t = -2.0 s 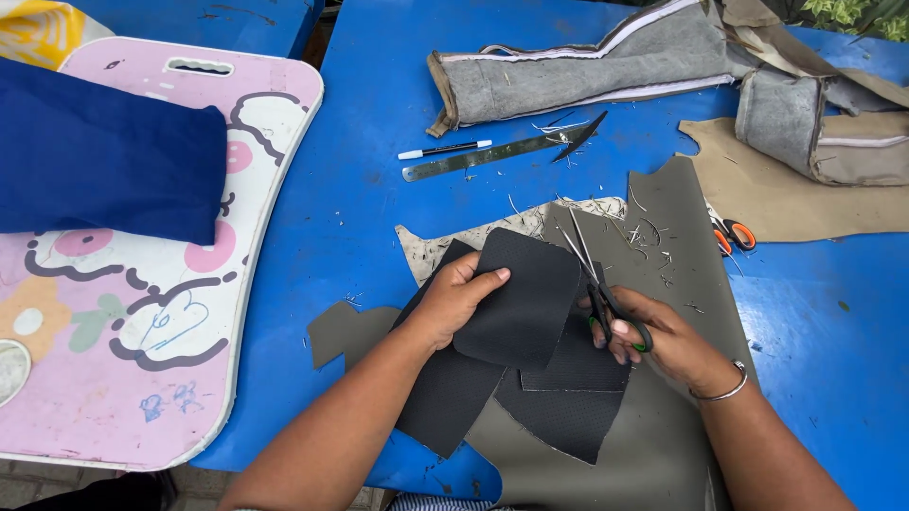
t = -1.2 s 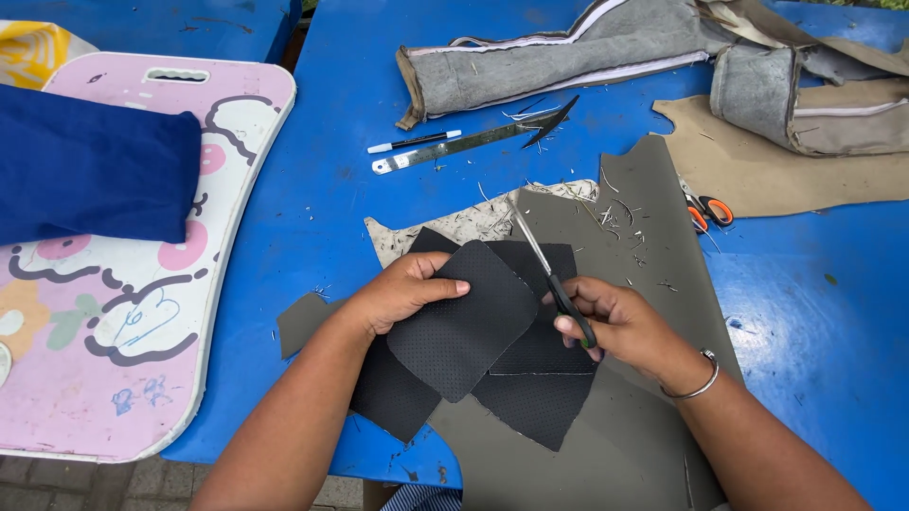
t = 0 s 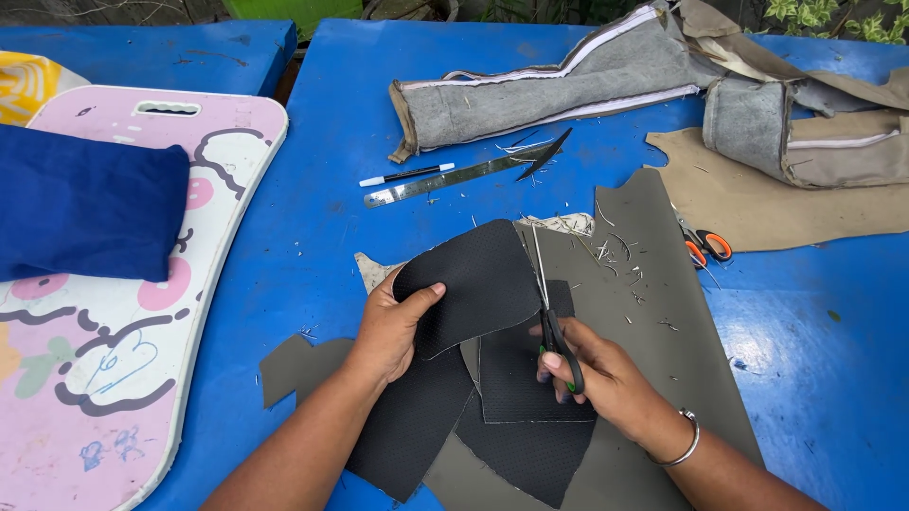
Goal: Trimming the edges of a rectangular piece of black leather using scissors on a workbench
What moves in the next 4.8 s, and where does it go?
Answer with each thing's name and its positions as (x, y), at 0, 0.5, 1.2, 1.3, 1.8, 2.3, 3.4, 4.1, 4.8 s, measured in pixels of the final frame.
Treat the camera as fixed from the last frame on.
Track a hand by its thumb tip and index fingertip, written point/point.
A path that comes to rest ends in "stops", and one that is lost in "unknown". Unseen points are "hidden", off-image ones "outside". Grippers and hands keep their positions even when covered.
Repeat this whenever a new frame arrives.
rounded rectangular black leather piece: (472, 285) (476, 298) (507, 392) (505, 351) (442, 278) (459, 291) (491, 343) (509, 321) (456, 266)
scissors with black and green handles: (547, 311) (547, 307) (580, 295) (604, 286) (535, 318) (529, 323) (545, 315) (627, 281) (537, 317)
left hand: (441, 289)/(436, 264) (449, 297)/(446, 271) (483, 331)/(495, 328) (420, 280)/(491, 301) (444, 291)/(429, 256) (459, 304)/(450, 270) (488, 349)/(491, 317) (429, 279)/(499, 300) (435, 285)/(421, 254)
right hand: (546, 355)/(530, 334) (546, 359)/(538, 340) (546, 352)/(554, 304) (558, 334)/(570, 294) (541, 362)/(522, 342) (536, 374)/(527, 366) (548, 363)/(535, 350) (572, 322)/(591, 288) (543, 366)/(525, 340)

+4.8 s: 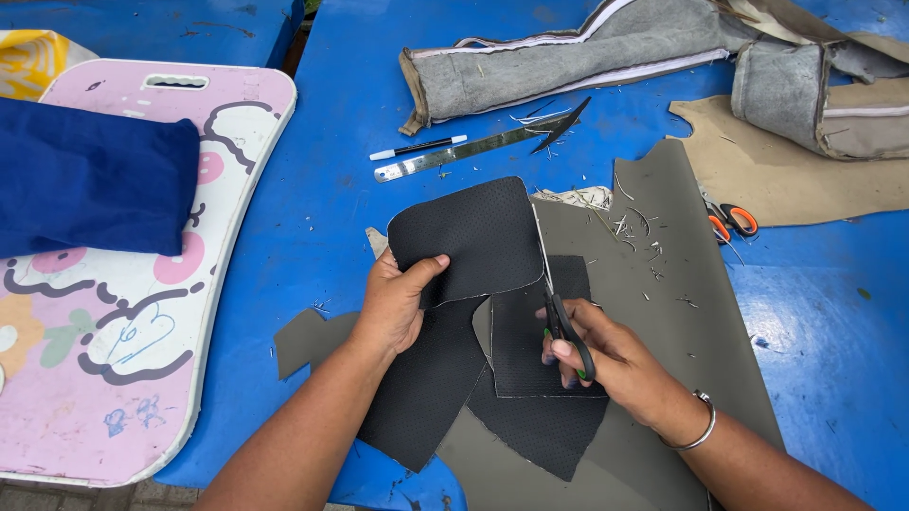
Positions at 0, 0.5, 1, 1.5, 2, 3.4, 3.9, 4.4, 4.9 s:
rounded rectangular black leather piece: (467, 241) (486, 260) (492, 266) (503, 336) (523, 300) (473, 263) (486, 283) (493, 298) (503, 372)
scissors with black and green handles: (551, 294) (562, 290) (570, 284) (615, 268) (607, 267) (546, 302) (549, 304) (554, 293) (577, 285)
left hand: (446, 261)/(432, 230) (463, 274)/(452, 247) (469, 276)/(461, 250) (502, 350)/(509, 320) (496, 305)/(504, 270) (463, 273)/(450, 230) (477, 292)/(472, 246) (482, 304)/(484, 269) (510, 365)/(523, 334)
right hand: (556, 343)/(538, 317) (559, 336)/(552, 319) (563, 332)/(559, 310) (568, 316)/(592, 262) (569, 317)/(582, 275) (548, 356)/(538, 329) (550, 351)/(543, 331) (566, 345)/(545, 328) (552, 338)/(559, 285)

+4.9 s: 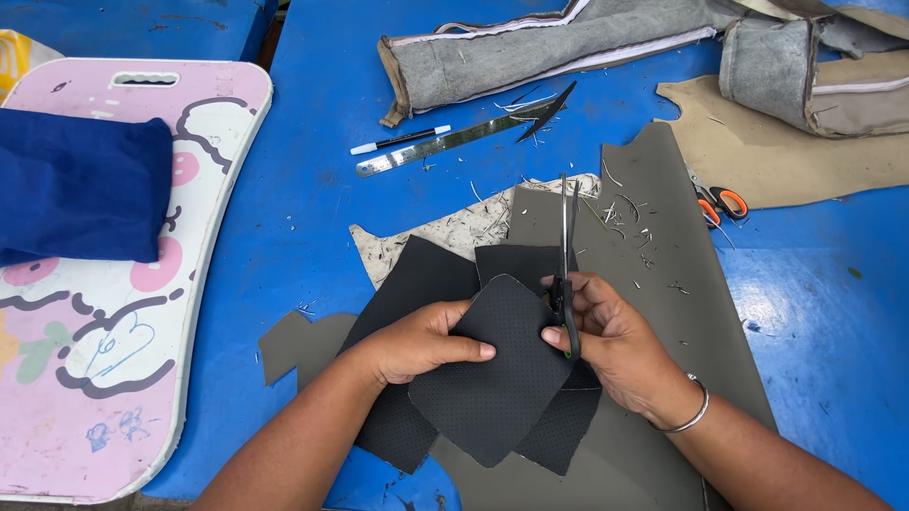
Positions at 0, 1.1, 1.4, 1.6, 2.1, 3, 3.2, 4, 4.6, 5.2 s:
rounded rectangular black leather piece: (491, 369) (454, 242) (462, 249) (465, 251) (469, 256) (472, 259) (471, 258) (505, 354) (489, 323) (473, 320)
scissors with black and green handles: (564, 277) (540, 285) (547, 281) (545, 281) (558, 270) (550, 274) (549, 276) (580, 267) (550, 272) (550, 275)
left hand: (499, 362)/(511, 329) (425, 254)/(419, 228) (432, 259)/(426, 235) (434, 260)/(429, 236) (439, 264)/(434, 244) (444, 264)/(436, 242) (443, 263)/(435, 241) (413, 261)/(501, 303) (460, 284)/(465, 260) (463, 279)/(466, 269)
right hand: (540, 333)/(546, 277) (545, 334)/(530, 313) (553, 330)/(531, 307) (547, 330)/(534, 311) (555, 320)/(551, 317) (541, 325)/(536, 299) (540, 325)/(536, 299) (555, 322)/(570, 268) (557, 324)/(560, 274) (573, 328)/(569, 273)

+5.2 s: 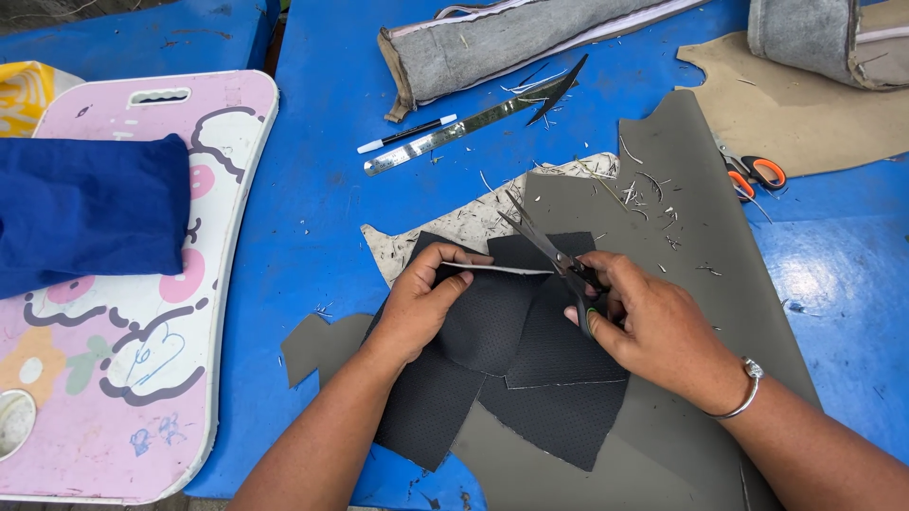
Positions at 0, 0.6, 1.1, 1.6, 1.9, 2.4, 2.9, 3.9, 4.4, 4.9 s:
rounded rectangular black leather piece: (487, 315) (492, 322) (480, 320) (477, 325) (479, 329) (478, 332) (481, 333) (482, 334) stops
scissors with black and green handles: (565, 265) (528, 295) (541, 277) (540, 282) (537, 284) (539, 287) (541, 285) (539, 288) (536, 297) (535, 300)
left hand: (475, 274)/(477, 264) (485, 305)/(485, 269) (472, 271)/(474, 259) (474, 279)/(482, 261) (477, 283)/(485, 264) (476, 286)/(486, 267) (481, 286)/(487, 267) (482, 289)/(491, 275) (492, 301)/(496, 281) (490, 305)/(495, 283)
right hand: (593, 320)/(585, 262) (576, 340)/(558, 278) (593, 324)/(572, 263) (590, 325)/(572, 268) (591, 324)/(568, 273) (589, 343)/(571, 271) (600, 317)/(570, 275) (598, 320)/(572, 272) (592, 340)/(567, 277) (584, 347)/(562, 279)

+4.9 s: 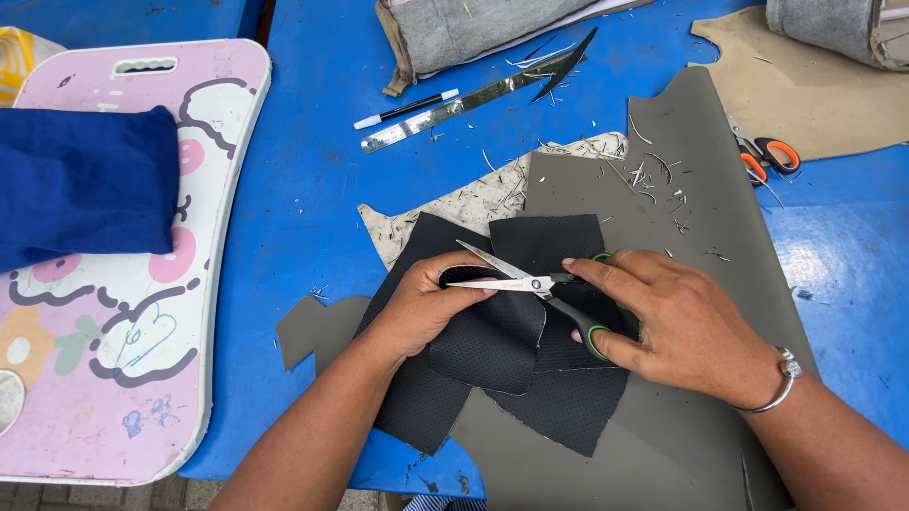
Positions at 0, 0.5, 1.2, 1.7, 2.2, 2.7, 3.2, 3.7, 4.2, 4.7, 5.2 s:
scissors with black and green handles: (540, 285) (538, 286) (537, 284) (540, 277) (542, 284) (547, 284) (546, 276) (566, 264) (542, 279) (538, 280) (578, 260)
right hand: (589, 333)/(568, 264) (585, 338)/(566, 270) (584, 332)/(563, 273) (599, 314)/(569, 272) (594, 331)/(570, 263) (604, 331)/(580, 258) (602, 309)/(581, 255) (596, 318)/(581, 265) (601, 320)/(576, 259) (593, 320)/(571, 272) (601, 314)/(596, 257)

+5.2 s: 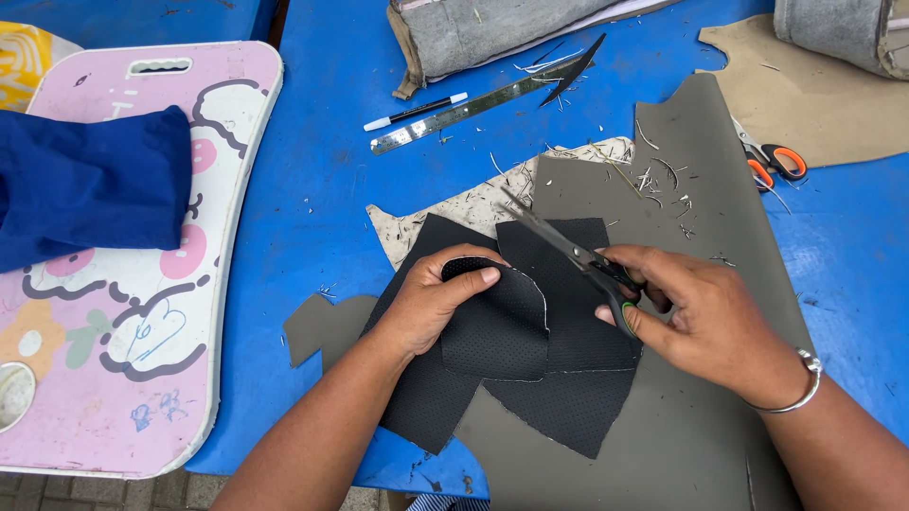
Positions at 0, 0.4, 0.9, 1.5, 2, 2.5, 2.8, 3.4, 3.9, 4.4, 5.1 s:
scissors with black and green handles: (585, 260) (550, 278) (546, 279) (545, 282) (546, 284) (544, 283) (543, 285) (544, 288) (540, 287) (547, 288) (539, 290)
right hand: (607, 314)/(603, 258) (608, 324)/(585, 261) (603, 322)/(581, 266) (591, 332)/(574, 289) (608, 333)/(583, 268) (597, 323)/(578, 274) (594, 329)/(572, 284) (597, 336)/(578, 275) (587, 333)/(573, 279) (601, 339)/(581, 277) (593, 332)/(578, 287)

